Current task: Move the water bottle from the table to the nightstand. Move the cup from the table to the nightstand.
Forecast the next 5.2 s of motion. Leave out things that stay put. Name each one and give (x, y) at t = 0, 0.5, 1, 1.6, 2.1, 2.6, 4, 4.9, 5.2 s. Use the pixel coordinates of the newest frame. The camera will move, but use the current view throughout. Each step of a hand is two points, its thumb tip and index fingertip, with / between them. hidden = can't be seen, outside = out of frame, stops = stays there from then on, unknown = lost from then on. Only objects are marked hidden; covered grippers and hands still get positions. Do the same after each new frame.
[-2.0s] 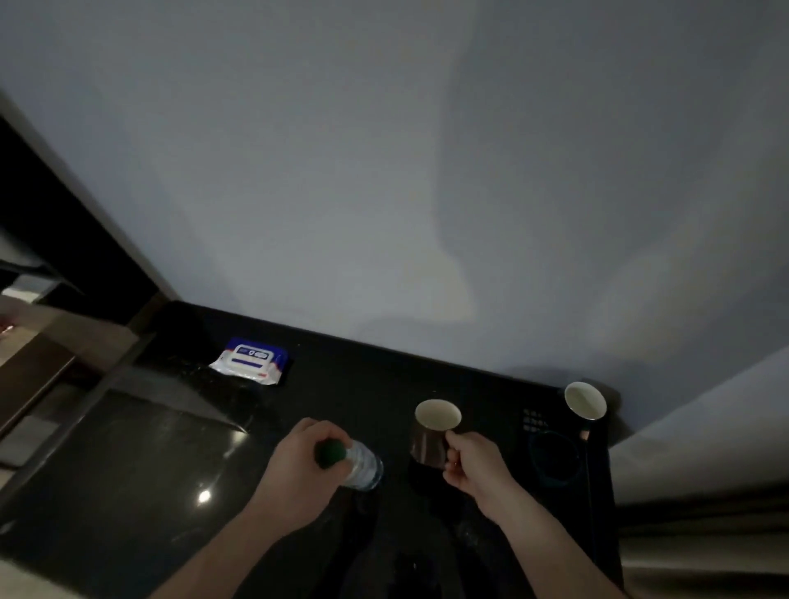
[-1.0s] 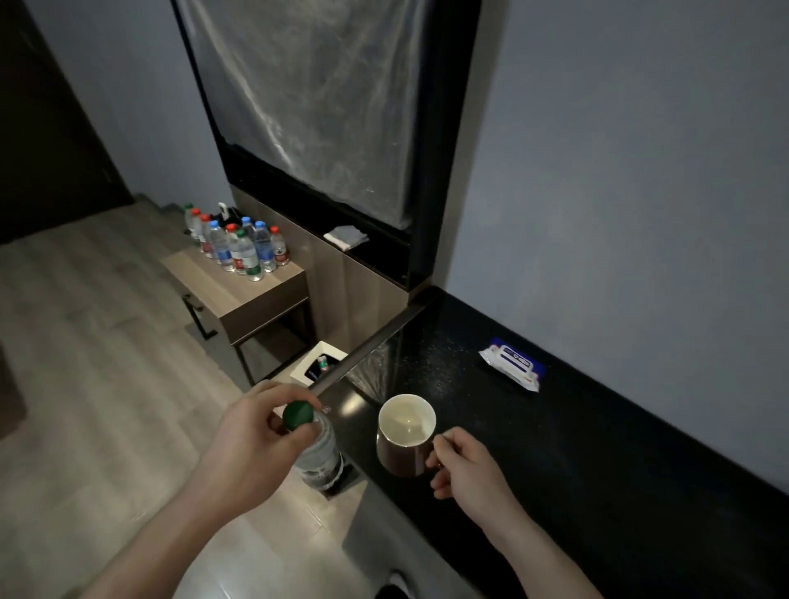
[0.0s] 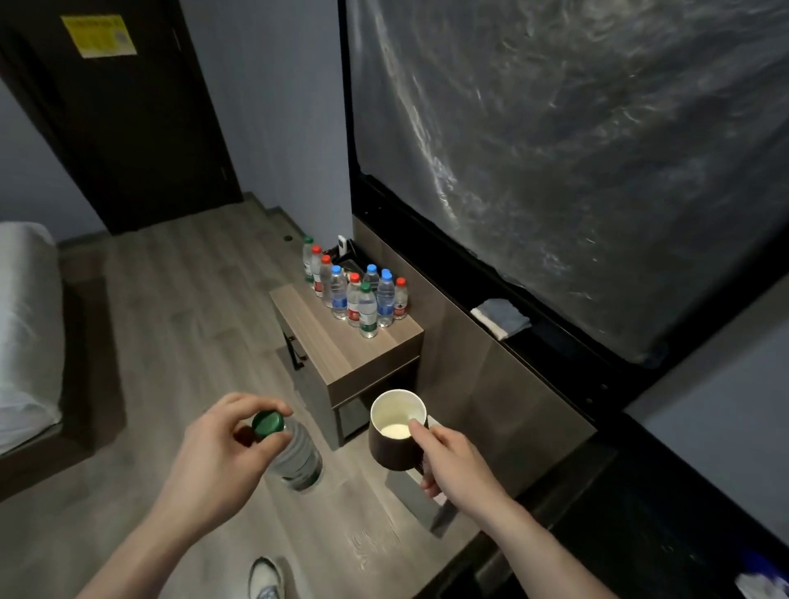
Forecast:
green-capped water bottle: (290, 453) (162, 284) (212, 230) (265, 213) (284, 228) (287, 221) (240, 204) hidden hidden
brown mug with cream interior: (398, 429) (281, 333) (288, 287) (301, 273) (304, 278) (300, 279) (246, 223) hidden hidden
left hand: (293, 433)/(293, 419) (198, 315)/(200, 300) (227, 262)/(228, 251) (265, 242)/(269, 232) (281, 254)/(288, 249) (288, 247)/(297, 245) (270, 269)/(292, 264) (417, 471)/(460, 470) outside
right hand: (411, 420)/(410, 441) (304, 343)/(313, 371) (306, 309)/(305, 318) (305, 289)/(310, 303) (311, 293)/(311, 304) (306, 294)/(308, 303) (280, 309)/(314, 310) outside outside

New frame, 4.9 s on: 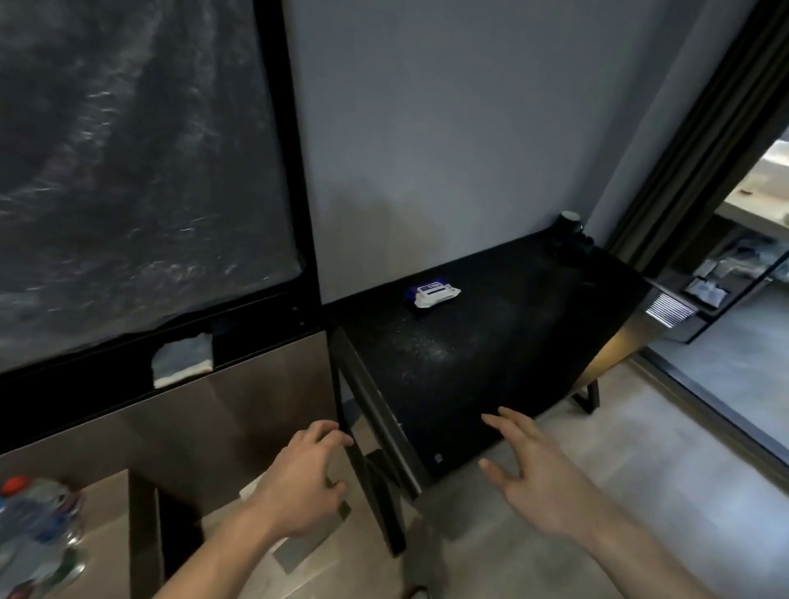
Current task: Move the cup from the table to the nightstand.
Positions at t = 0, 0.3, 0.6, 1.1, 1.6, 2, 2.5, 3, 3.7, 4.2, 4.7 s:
teal hexagonal ashtray: (577, 246) (577, 246) (577, 246) (577, 246) (577, 246) (577, 246) (577, 246) (578, 247) (584, 253) (603, 276) (642, 356)
dark green mug with cream interior: (567, 224) (567, 224) (567, 224) (567, 224) (567, 224) (567, 224) (567, 224) (568, 224) (594, 220) (608, 244) (618, 306)
left hand: (347, 479)/(354, 434) (456, 399)/(458, 368) (517, 362)/(515, 339) (550, 342)/(537, 324) (570, 287)/(560, 274) (609, 260)/(601, 251) (607, 239)/(584, 243) (583, 241)/(570, 250) (584, 251)/(583, 254) (612, 282)/(612, 281) (658, 369)/(654, 364)
right hand: (479, 456)/(483, 408) (559, 386)/(559, 355) (612, 355)/(606, 331) (652, 296)/(637, 278) (648, 262)/(637, 249) (645, 241)/(636, 233) (613, 220)/(607, 219) (574, 231)/(575, 238) (603, 229)/(606, 231) (618, 243)/(624, 255) (629, 300)/(636, 316)

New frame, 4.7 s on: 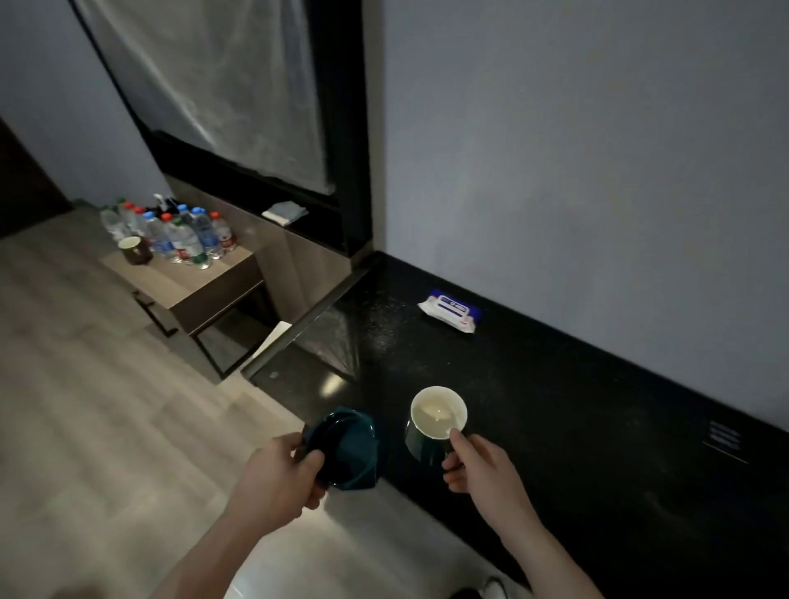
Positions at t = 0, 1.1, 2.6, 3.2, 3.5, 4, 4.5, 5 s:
teal hexagonal ashtray: (341, 450) (101, 308) (86, 231) (127, 249) (147, 268) (153, 262) stops
dark green mug with cream interior: (436, 424) (205, 282) (148, 231) (163, 253) (170, 265) (175, 269) (177, 264) (174, 262)
left hand: (313, 459)/(325, 459) (74, 326)/(88, 323) (69, 235)/(76, 238) (116, 251)/(120, 255) (136, 270)/(133, 279) (144, 268)/(143, 272) (134, 269)/(141, 269) (88, 219)/(93, 217)
right hand: (450, 432)/(445, 461) (211, 277)/(219, 301) (154, 233)/(152, 238) (160, 252)/(164, 264) (168, 263)/(174, 272) (171, 270)/(175, 277) (173, 261)/(183, 273) (115, 224)/(134, 224)

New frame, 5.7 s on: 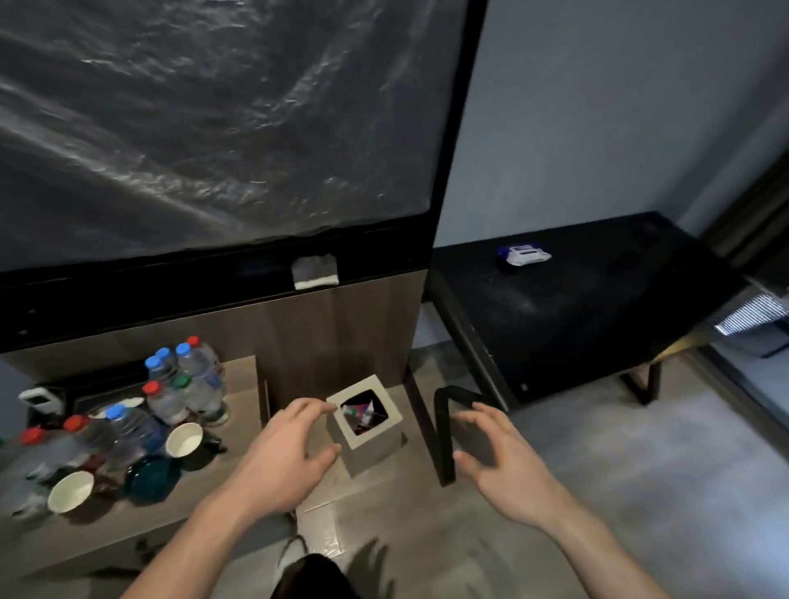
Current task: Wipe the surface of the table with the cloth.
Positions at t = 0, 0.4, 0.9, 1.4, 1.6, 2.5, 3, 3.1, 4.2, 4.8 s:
blue and white wet wipes pack: (524, 254) (524, 254) (524, 254) (524, 254) (524, 254) (517, 253) (543, 261) (542, 269) (391, 443) (270, 448)
left hand: (341, 443)/(338, 402) (451, 401)/(445, 364) (552, 308)/(543, 282) (526, 286)/(510, 268) (515, 287)/(495, 273) (540, 267)/(517, 261) (552, 261)/(535, 272) (548, 275)/(535, 278) (396, 484)/(380, 472) (251, 480)/(239, 469)
right hand: (454, 449)/(454, 409) (572, 413)/(567, 378) (635, 321)/(632, 302) (604, 281)/(600, 266) (587, 273)/(581, 260) (533, 244)/(533, 252) (558, 248)/(553, 245) (560, 257)/(553, 252) (421, 409)/(418, 409) (307, 419)/(307, 416)

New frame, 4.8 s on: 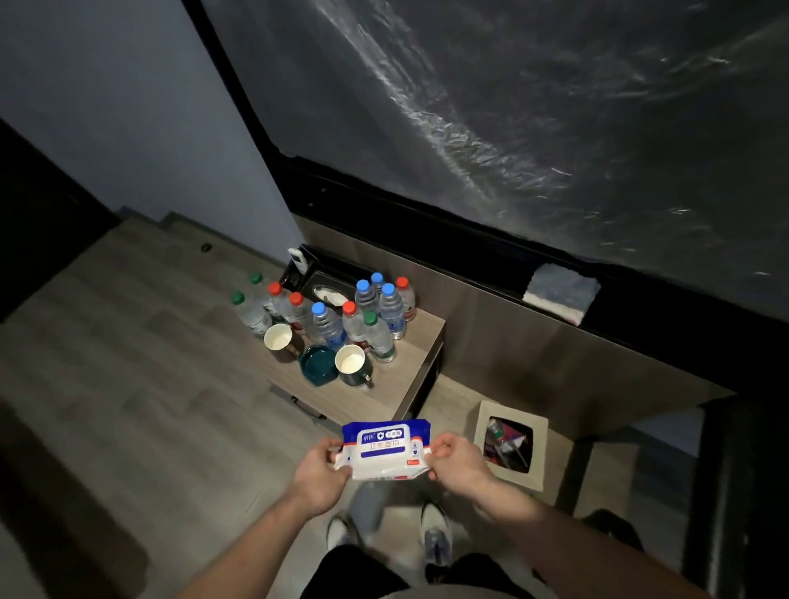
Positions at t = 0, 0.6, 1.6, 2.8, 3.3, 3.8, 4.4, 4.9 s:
blue and white wet wipes pack: (383, 450) (363, 427) (361, 397) (370, 407) stops
folded gray cloth: (561, 293) (561, 293) (561, 293) (551, 301) (501, 361) (518, 487) outside outside
left hand: (348, 470)/(348, 449) (329, 423)/(335, 406) (323, 393)/(324, 387) (431, 333)/(436, 308) (472, 361)/(489, 313) (508, 464)/(522, 459) outside outside
right hand: (430, 456)/(431, 456) (392, 430)/(392, 429) (354, 406)/(378, 395) (552, 336)/(554, 312) (524, 359)/(514, 359) (524, 516)/(526, 496) outside outside

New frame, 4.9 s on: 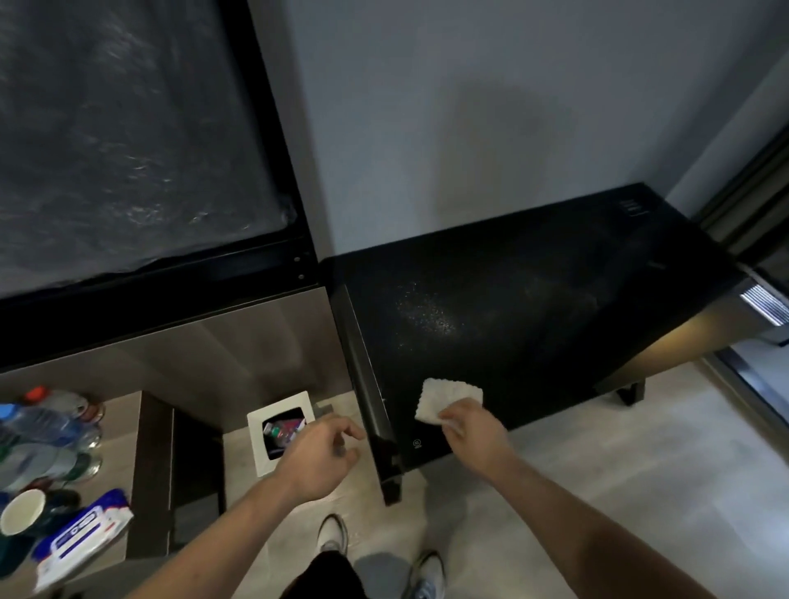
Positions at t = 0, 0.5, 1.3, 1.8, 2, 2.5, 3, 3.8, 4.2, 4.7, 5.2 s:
folded gray cloth: (448, 401) (433, 398) (423, 419) (416, 409) (427, 407) (505, 391) (591, 367) (646, 328) (677, 313) (746, 293) (743, 291)
left hand: (357, 451)/(361, 441) (345, 432)/(349, 422) (356, 419)/(368, 379) (347, 420)/(375, 380) (359, 423)/(382, 384) (414, 428)/(438, 393) (500, 413)/(499, 374) (513, 402)/(528, 348) (530, 391)/(519, 343) (662, 362)/(622, 326) (673, 363)/(626, 330)
right hand: (446, 426)/(441, 415) (426, 417)/(449, 384) (405, 437)/(423, 411) (394, 420)/(416, 403) (407, 421)/(437, 399) (483, 408)/(507, 385) (571, 388)/(583, 363) (620, 353)/(635, 325) (655, 340)/(664, 312) (727, 316)/(723, 293) (730, 320)/(716, 289)

